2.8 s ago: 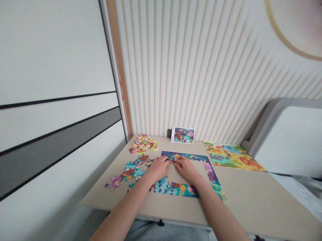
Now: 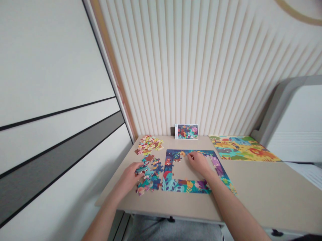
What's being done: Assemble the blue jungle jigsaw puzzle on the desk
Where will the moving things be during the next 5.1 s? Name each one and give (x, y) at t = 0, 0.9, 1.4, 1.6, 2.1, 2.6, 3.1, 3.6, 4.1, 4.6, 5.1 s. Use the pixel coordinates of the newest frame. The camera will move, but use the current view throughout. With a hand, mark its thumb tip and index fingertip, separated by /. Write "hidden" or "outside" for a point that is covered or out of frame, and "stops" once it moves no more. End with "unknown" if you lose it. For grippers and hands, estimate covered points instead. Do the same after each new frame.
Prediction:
brown puzzle piece: (135, 173) (135, 173) (140, 170) (140, 169) (177, 155) (182, 158) (179, 166) (177, 164) (175, 164) (174, 165) (177, 164)
left hand: (143, 172)/(145, 165) (143, 177)/(144, 163) (143, 173)/(145, 169) (143, 167)/(145, 168) (170, 161)/(177, 159) (172, 162)/(176, 155) (176, 169)/(179, 164) (169, 161)/(170, 162) (172, 167)/(175, 163) (172, 166)/(174, 165) (173, 167)/(174, 163)
right hand: (190, 155)/(189, 160) (188, 155)/(189, 161) (189, 155)/(189, 161) (188, 155)/(188, 160) (182, 153)/(179, 161) (182, 154)/(177, 156) (178, 161)/(176, 155) (179, 159)/(178, 161) (177, 160)/(176, 161) (177, 162)/(178, 167) (177, 169)/(177, 162)

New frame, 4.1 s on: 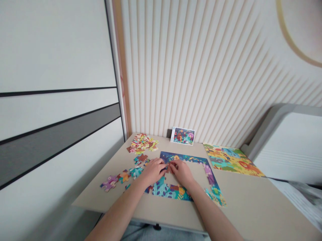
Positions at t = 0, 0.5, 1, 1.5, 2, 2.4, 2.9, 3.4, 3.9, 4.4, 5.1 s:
dark blue patterned puzzle piece: (149, 163) (149, 163) (149, 163) (149, 163) (149, 163) (149, 163) (149, 163) (149, 163) (149, 163) (150, 162) (162, 156)
left hand: (165, 171)/(168, 168) (166, 170)/(167, 170) (166, 171)/(168, 167) (166, 170)/(168, 167) (167, 171)/(168, 169) (164, 166)/(165, 164) (141, 186)/(142, 178) (142, 185)/(143, 182) (149, 166)/(148, 163) (152, 165)/(148, 162) (164, 156)/(168, 152)
right hand: (172, 164)/(170, 165) (171, 166)/(171, 172) (170, 173)/(171, 166) (173, 173)/(170, 165) (175, 169)/(173, 172) (187, 158)/(185, 162) (186, 158)/(184, 163) (185, 159)/(184, 164) (184, 159)/(184, 165) (184, 160)/(183, 165) (189, 154)/(186, 154)

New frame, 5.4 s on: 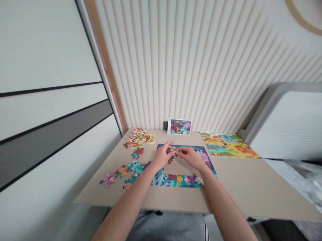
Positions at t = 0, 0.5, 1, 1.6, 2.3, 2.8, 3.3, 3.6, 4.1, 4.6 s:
dark blue patterned puzzle piece: (174, 150) (182, 148) (183, 152) stops
left hand: (174, 151)/(175, 142) (169, 155)/(170, 147) (172, 161)/(173, 161) (172, 161)/(174, 162) (172, 161)/(173, 162) (172, 162)/(173, 163) (165, 157)/(166, 157) stops
right hand: (177, 153)/(175, 154) (184, 148)/(184, 149) (187, 152)/(187, 155) (184, 153)/(182, 151) (183, 156)/(181, 153) (184, 155)/(181, 152) (183, 155)/(181, 154) (183, 155)/(181, 153) (183, 155)/(181, 154) (186, 148)/(184, 150)

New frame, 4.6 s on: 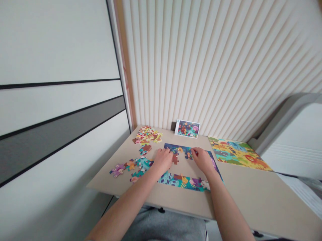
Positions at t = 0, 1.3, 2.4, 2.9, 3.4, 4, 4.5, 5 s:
blue puzzle piece: hidden (151, 175) (152, 174) (156, 166) (171, 160) (176, 162) (176, 162) (186, 152)
left hand: (172, 156)/(172, 157) (145, 168)/(148, 161) (151, 178)/(152, 173) (158, 170)/(157, 165) (167, 166)/(170, 161) (163, 169)/(168, 165) (167, 173)/(172, 169) (167, 174)/(172, 173)
right hand: (193, 150)/(191, 152) (194, 150)/(192, 153) (194, 151)/(192, 153) (177, 160)/(175, 165) (175, 160)/(174, 164) (179, 160)/(175, 158) (179, 160)/(174, 157) (190, 150)/(186, 148)

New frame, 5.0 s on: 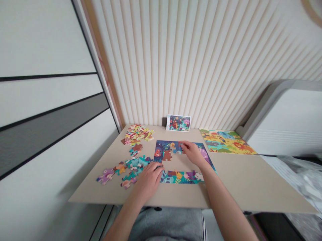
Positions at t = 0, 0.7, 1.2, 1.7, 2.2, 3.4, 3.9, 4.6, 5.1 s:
blue puzzle piece: (178, 147) (184, 145) (187, 154) (183, 155) stops
orange and brown puzzle piece: (120, 167) (120, 167) (120, 167) (120, 167) (120, 167) (120, 167) (120, 168) (120, 165) (136, 153)
left hand: (161, 172)/(166, 170) (161, 172)/(166, 170) (161, 172)/(166, 170) (161, 172)/(166, 171) (161, 172)/(166, 171) (163, 175)/(169, 174) (124, 171)/(122, 161) (122, 163)/(121, 159) (133, 156)/(131, 155)
right hand: (182, 145)/(178, 143) (189, 142)/(186, 142) (188, 150)/(186, 151) (186, 154)/(185, 155) (186, 150)/(184, 151) (189, 145)/(187, 146) (187, 146)/(186, 148) stops

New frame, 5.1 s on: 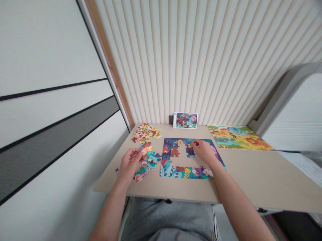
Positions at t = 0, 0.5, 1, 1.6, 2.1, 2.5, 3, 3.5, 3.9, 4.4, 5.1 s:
orange and brown puzzle piece: (145, 150) (162, 154) (163, 156) (176, 147) (182, 149) (181, 149) (182, 151) (182, 151) (182, 151) (182, 150) (174, 160)
left hand: (143, 153)/(141, 152) (159, 159)/(157, 160) (160, 161)/(159, 162) (163, 165)/(164, 164) (165, 169)/(169, 167) (166, 170)/(170, 168) (167, 171)/(170, 169) (167, 171)/(170, 170) (167, 171)/(170, 170) (170, 170)/(173, 161) (170, 166)/(173, 161)
right hand: (194, 143)/(192, 145) (192, 144)/(191, 146) (186, 146)/(185, 148) (179, 149)/(181, 156) (188, 150)/(190, 156) (187, 152)/(184, 149) (185, 152)/(185, 150) (185, 152)/(185, 151) (184, 156)/(185, 151) (185, 150)/(183, 150) (177, 159)/(177, 160)

